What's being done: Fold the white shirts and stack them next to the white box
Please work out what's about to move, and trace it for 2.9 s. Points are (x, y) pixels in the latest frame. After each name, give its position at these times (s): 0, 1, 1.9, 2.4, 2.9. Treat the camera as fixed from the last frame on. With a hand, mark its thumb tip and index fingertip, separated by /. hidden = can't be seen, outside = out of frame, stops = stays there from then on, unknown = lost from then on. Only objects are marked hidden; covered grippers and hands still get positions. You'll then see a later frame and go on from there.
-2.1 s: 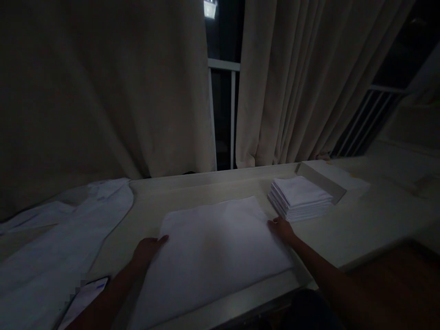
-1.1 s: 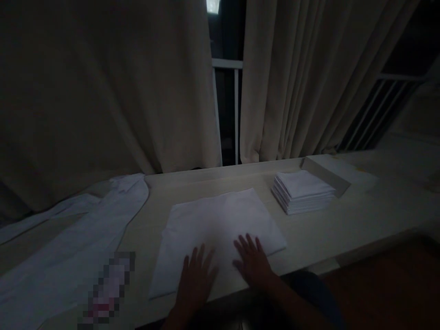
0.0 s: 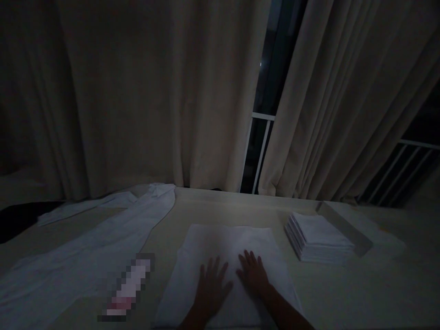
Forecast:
white shirt: (230, 270) (227, 270) (233, 259) stops
left hand: (230, 283)/(229, 263) (181, 255)/(176, 251) (170, 289)/(165, 295) (206, 306)/(208, 280) (207, 303)/(210, 277)
right hand: (239, 269)/(240, 254) (240, 260)/(244, 247) (242, 252)/(246, 240) outside/(217, 304) (287, 328)/(292, 301)

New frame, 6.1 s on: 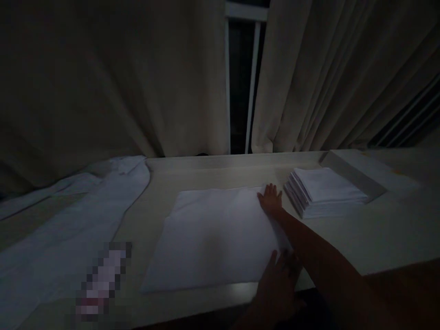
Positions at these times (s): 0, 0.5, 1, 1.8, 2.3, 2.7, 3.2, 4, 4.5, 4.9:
white shirt: (217, 234) (218, 240) (207, 245) (205, 247) (205, 245) (204, 242) (201, 242) (217, 239) (221, 249) (221, 246)
left hand: (311, 307)/(304, 261) (145, 272)/(143, 271) (141, 284)/(147, 285) (142, 289)/(153, 288) (142, 285)/(152, 284) (140, 288)/(150, 288) (138, 281)/(146, 284) (191, 281)/(189, 256) (226, 283)/(232, 262) (235, 284)/(242, 261)
right hand: (255, 198)/(259, 191) (195, 207)/(197, 199) (180, 197)/(180, 193) (170, 197)/(174, 192) (161, 288)/(150, 273) (163, 222)/(165, 212) (162, 229)/(162, 214) (268, 258)/(273, 238) (249, 269)/(248, 247) (218, 228)/(219, 214)

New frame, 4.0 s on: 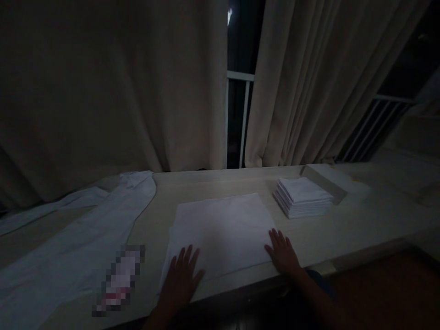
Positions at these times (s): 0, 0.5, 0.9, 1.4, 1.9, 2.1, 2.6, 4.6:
white shirt: (221, 236) (226, 241) (226, 240) (225, 239) (228, 239) (228, 240) (228, 238) (228, 261)
left hand: (201, 272)/(199, 251) (232, 269)/(236, 250) (239, 269)/(244, 250) (236, 255)/(237, 236) (209, 215)/(207, 206) (196, 216)/(194, 207) (192, 247)/(192, 230) unknown
right hand: (264, 248)/(267, 232) (250, 254)/(247, 238) (222, 226)/(222, 216) (224, 214)/(225, 204) (253, 206)/(252, 199) (257, 204)/(256, 198) (264, 230)/(262, 218) (310, 280)/(299, 270)

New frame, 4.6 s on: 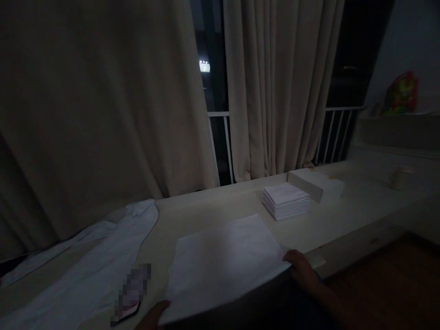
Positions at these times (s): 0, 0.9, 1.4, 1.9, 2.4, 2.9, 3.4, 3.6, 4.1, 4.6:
white shirt: (223, 264) (221, 248) (219, 241) (221, 246) stops

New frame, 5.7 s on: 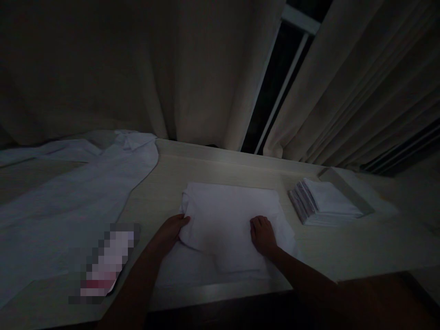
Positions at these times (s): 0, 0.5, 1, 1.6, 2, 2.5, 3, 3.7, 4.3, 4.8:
white shirt: (230, 229) (230, 230) (233, 232) (231, 231) (230, 231) (230, 233) (227, 237) (228, 241) (230, 241) (227, 235)
right hand: (255, 225)/(251, 223) (254, 226)/(251, 223) (255, 226)/(252, 223) (254, 226)/(251, 223) (254, 226)/(251, 224) (254, 226)/(251, 223) (192, 194)/(183, 192) (189, 196)/(184, 197) (184, 191)/(181, 193) (186, 203)/(183, 194)

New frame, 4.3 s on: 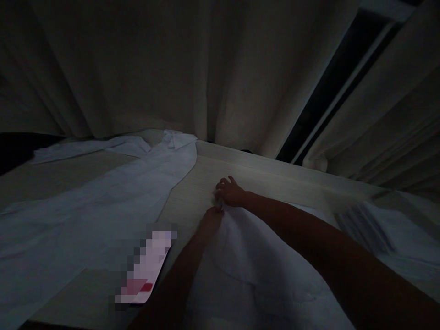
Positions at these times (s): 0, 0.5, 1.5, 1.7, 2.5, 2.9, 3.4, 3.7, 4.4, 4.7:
white shirt: (272, 266) (269, 257) (268, 263) (268, 259) (283, 255) (290, 259) (297, 253) (310, 257) (313, 263) (308, 259)
left hand: (224, 211)/(225, 217) (223, 224)/(216, 231) (215, 228)/(208, 232) (213, 225)/(209, 226) (244, 240)/(243, 220) (245, 241)/(248, 219) (270, 231)/(267, 217) (327, 223)/(330, 220) (326, 217)/(328, 219) (326, 215)/(324, 216)
right hand: (222, 196)/(218, 198) (224, 210)/(221, 199) (221, 228)/(223, 209) (217, 255)/(220, 230) (356, 262)/(354, 257) (349, 265)/(352, 264) (348, 263)/(350, 258) (347, 267)/(353, 258) (349, 269)/(350, 258) (344, 268)/(345, 258)

